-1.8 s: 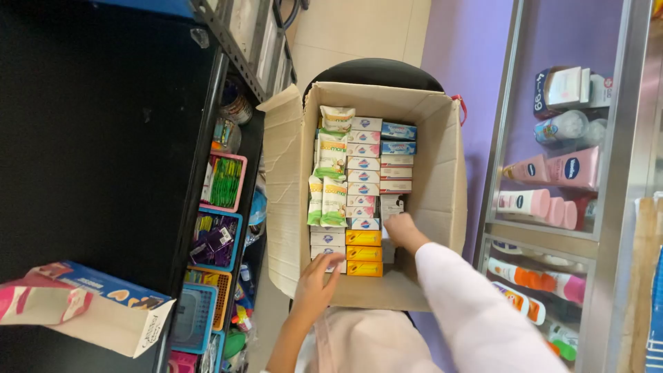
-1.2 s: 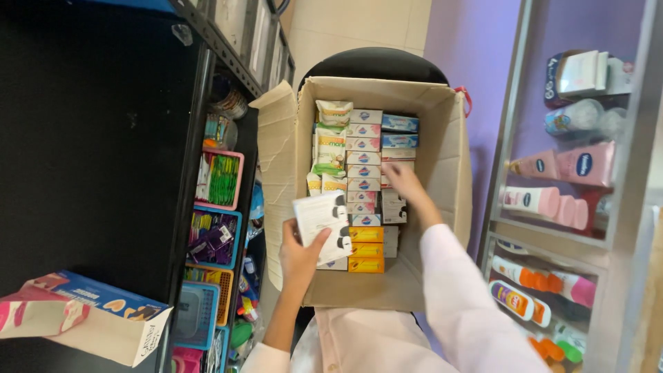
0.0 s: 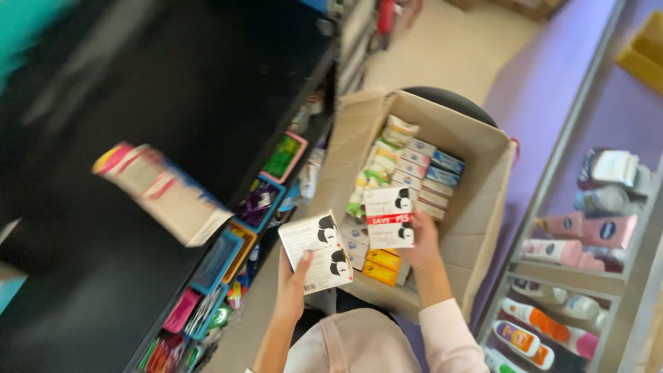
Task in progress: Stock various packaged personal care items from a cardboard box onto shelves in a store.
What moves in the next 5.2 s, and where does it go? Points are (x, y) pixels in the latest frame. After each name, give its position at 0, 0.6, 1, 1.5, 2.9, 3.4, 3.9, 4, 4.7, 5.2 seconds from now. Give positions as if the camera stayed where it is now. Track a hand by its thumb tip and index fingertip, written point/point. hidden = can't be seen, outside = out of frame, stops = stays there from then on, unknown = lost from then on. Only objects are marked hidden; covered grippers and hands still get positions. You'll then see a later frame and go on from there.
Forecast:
white Kojie San soap pack: (316, 252) outside outside (186, 360) (31, 239) hidden hidden hidden hidden hidden
white Kojie San soap pack: (390, 218) (257, 294) (219, 341) (195, 331) (33, 233) (33, 229) (36, 221) (37, 220) (27, 230) (27, 230)
empty blue and pink display carton: (163, 194) (163, 194) (163, 194) (163, 194) (163, 194) (163, 194) (163, 194) (163, 194) (163, 194) (121, 220)
left hand: (306, 252)/(298, 236) (155, 359)/(190, 347) (179, 365)/(196, 340) outside/(182, 349) (113, 331)/(85, 339) (106, 335)/(80, 342) stops
right hand: (417, 216)/(392, 206) (268, 271)/(254, 272) (213, 315)/(206, 324) (184, 313)/(191, 313) (56, 234)/(24, 201) (19, 217)/(29, 212) (28, 206)/(35, 201) (35, 207)/(40, 199) (73, 236)/(39, 213) (186, 240)/(177, 223)

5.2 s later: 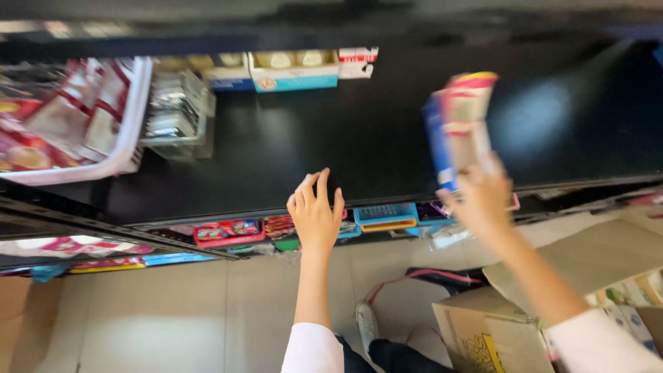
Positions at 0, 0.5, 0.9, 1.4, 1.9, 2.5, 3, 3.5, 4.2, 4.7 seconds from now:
empty blue and pink display carton: (462, 140) (300, 132) (208, 160) stops
green and white soap pouch: (535, 305) (535, 305) (535, 305) (535, 305) (535, 305) (520, 317) (551, 346) (390, 232) (289, 165) (289, 165)
green and white soap pouch: (535, 315) (535, 315) (535, 315) (535, 315) (535, 315) (545, 352) (587, 365) (505, 240) (337, 165) (337, 165)
left hand: (336, 189)/(325, 171) (281, 214)/(274, 205) (349, 263)/(351, 259) (501, 332)/(504, 326) (544, 347)/(547, 318) (512, 328)/(502, 306) (540, 348)/(527, 333) (388, 245)/(378, 224) (357, 237)/(332, 210) (558, 342)/(566, 337)
right hand: (441, 196)/(454, 180) (285, 204)/(293, 169) (429, 302)/(428, 295) outside (500, 313)/(504, 340) (527, 347)/(527, 358) (574, 368)/(569, 365) (515, 259)/(515, 228) (392, 208)/(390, 196) (558, 318)/(555, 313)

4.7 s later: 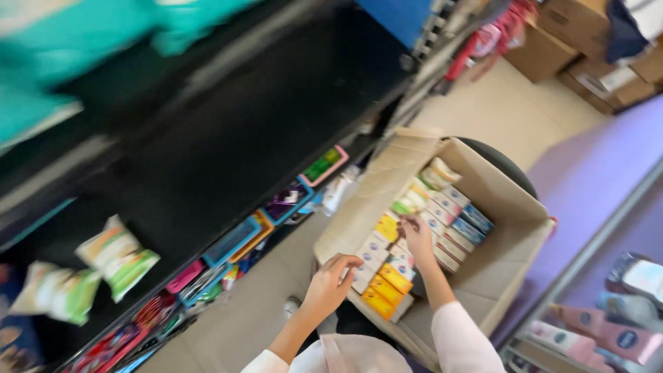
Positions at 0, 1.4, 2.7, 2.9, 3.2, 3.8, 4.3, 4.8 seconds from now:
bunch of green and white soap pouches: (425, 186) (397, 211) (53, 276) (52, 270) stops
left hand: (354, 270)/(358, 263) (389, 247)/(393, 243) (76, 281)/(31, 308) (66, 276)/(10, 286) (228, 263)/(223, 247) (377, 285)/(384, 276) (384, 287)/(388, 281) (382, 282)/(384, 277)
right hand: (404, 219)/(402, 215) (402, 204)/(412, 208) (294, 278)/(289, 269) (315, 280)/(309, 273) (343, 287)/(338, 281) (400, 314)/(409, 308) (385, 289)/(384, 295) (394, 279)/(390, 292)

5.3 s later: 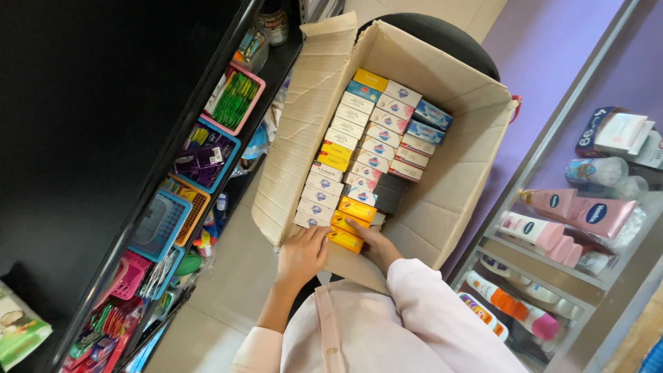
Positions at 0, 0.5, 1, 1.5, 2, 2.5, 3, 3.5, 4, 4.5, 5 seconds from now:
white soap box with red and blue stripes: (406, 171) (406, 171) (399, 169) (398, 169) (411, 170) (249, 126) (97, 191) (102, 172) (109, 178) (61, 249) (68, 242)
pair of white striped soap boxes: (412, 157) (412, 157) (409, 158) (407, 156) (420, 157) (269, 117) (58, 177) (58, 155) (56, 133) (90, 140) (80, 154)
left hand: (325, 239)/(327, 232) (324, 237)/(326, 230) (321, 236)/(324, 226) (320, 235)/(325, 224) (322, 238)/(325, 229) (278, 234)/(273, 218) (118, 203)/(48, 188) (122, 191)/(81, 172) (125, 199)/(88, 187) (65, 263)/(42, 252) (86, 255)/(44, 240)
right hand: (347, 220)/(349, 223) (381, 200)/(399, 208) (397, 180)/(408, 152) (398, 176)/(409, 147) (413, 168)/(416, 134) (299, 146)/(262, 85) (131, 188)/(50, 150) (103, 131)/(81, 122) (95, 108)/(79, 100) (101, 99)/(98, 90) (110, 141)/(90, 105)

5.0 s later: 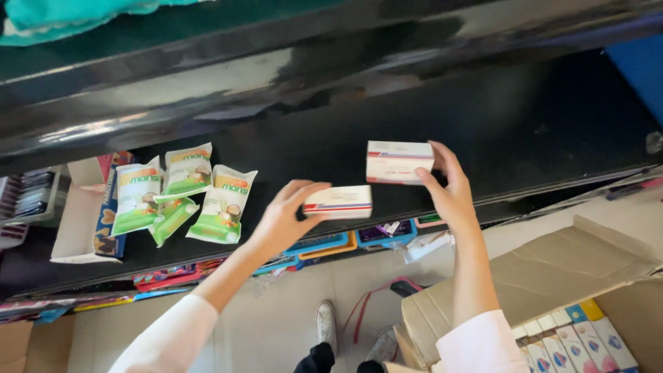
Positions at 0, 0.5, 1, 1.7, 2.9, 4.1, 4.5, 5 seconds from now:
white soap box with red and blue stripes: (338, 202) (359, 190) (361, 188) (358, 186) (251, 139) (234, 147) (232, 142) (229, 136)
pair of white striped soap boxes: (399, 163) (354, 166) (357, 163) (356, 161) (249, 121) hidden hidden (237, 112)
left hand: (323, 215)/(324, 184) (355, 209)/(337, 154) (355, 208)/(351, 149) (347, 201)/(319, 151) (246, 144)/(233, 126) (277, 133)/(278, 120) (276, 128)/(273, 113) (294, 156)/(301, 139)
right hand: (415, 171)/(428, 143) (369, 206)/(388, 155) (366, 209)/(387, 149) (375, 207)/(390, 152) (374, 203)/(380, 160) (369, 204)/(378, 173) (368, 208)/(376, 180) (510, 357)/(512, 326)

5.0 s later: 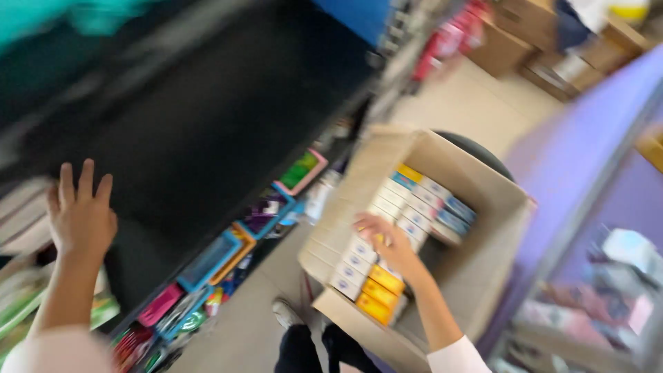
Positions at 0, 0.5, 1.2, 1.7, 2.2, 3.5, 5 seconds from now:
white soap box with red and blue stripes: (445, 234) (445, 234) (450, 228) (388, 204) (388, 204) (364, 236) (65, 275)
blue Bioderm soap boxes: (456, 216) (456, 216) (456, 216) (465, 213) (452, 211) (445, 229) (330, 223)
left hand: (118, 204)/(112, 184) (368, 242)/(373, 214) (357, 241)/(365, 221) (358, 238)/(365, 221) (360, 241)/(367, 218) (374, 262)/(356, 228) (81, 271)/(51, 291)
right hand: (369, 237)/(361, 216) (430, 250)/(433, 239) (436, 229)/(440, 223) (438, 209)/(444, 197) (457, 224)/(467, 202) (450, 233)/(444, 219) (340, 232)/(336, 201)

